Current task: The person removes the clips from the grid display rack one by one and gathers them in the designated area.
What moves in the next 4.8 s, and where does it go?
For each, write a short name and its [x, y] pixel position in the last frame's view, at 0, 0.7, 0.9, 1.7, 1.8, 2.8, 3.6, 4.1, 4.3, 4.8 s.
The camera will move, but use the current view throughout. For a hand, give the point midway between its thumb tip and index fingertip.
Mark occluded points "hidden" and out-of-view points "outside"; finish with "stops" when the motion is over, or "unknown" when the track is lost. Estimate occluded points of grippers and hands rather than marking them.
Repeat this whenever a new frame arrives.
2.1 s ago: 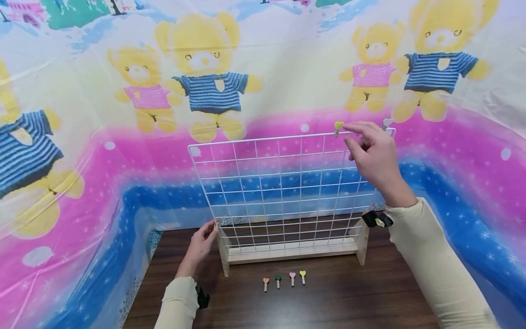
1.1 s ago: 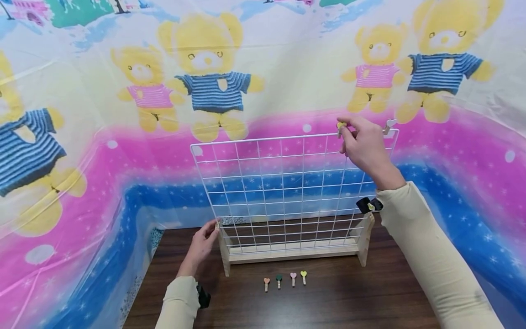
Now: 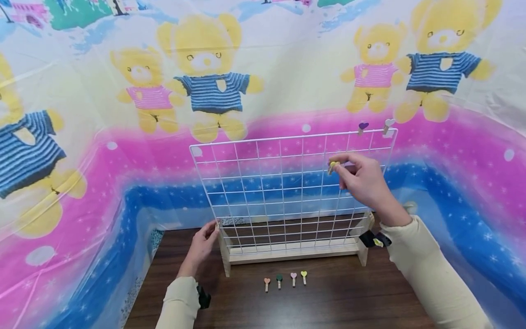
yellow heart clip: [332, 166] [323, 234] [323, 246] [316, 272] stops
right hand: [321, 164] [312, 227] [312, 240] [307, 265] [307, 266] [307, 264] [322, 215] [341, 170] [349, 149] [353, 122]

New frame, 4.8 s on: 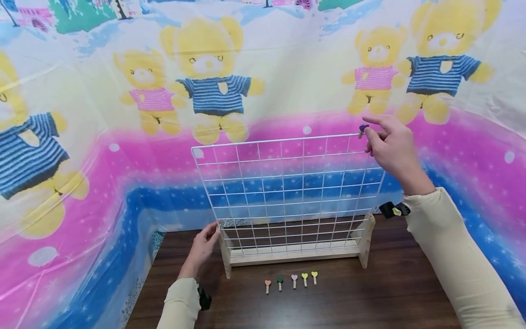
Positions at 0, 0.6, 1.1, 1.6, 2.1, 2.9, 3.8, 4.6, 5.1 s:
purple heart clip: [363, 130] [361, 129] [362, 128] [353, 164] [342, 216] [330, 266] [323, 274] stops
right hand: [353, 124] [350, 129] [352, 128] [343, 163] [330, 211] [320, 259] [314, 267] [320, 255] [334, 227]

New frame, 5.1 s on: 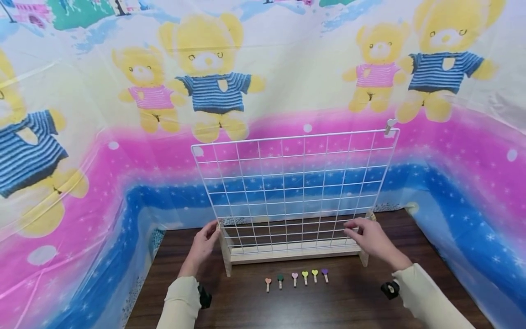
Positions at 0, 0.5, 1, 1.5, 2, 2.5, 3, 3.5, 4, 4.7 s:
white heart clip: [390, 125] [390, 125] [390, 125] [390, 125] [390, 125] [390, 125] [392, 136] [376, 184] [349, 229] [340, 272]
right hand: [335, 226] [357, 190] [378, 150] [384, 120] [377, 123] [377, 124] [379, 135] [362, 181] [338, 225] [330, 263]

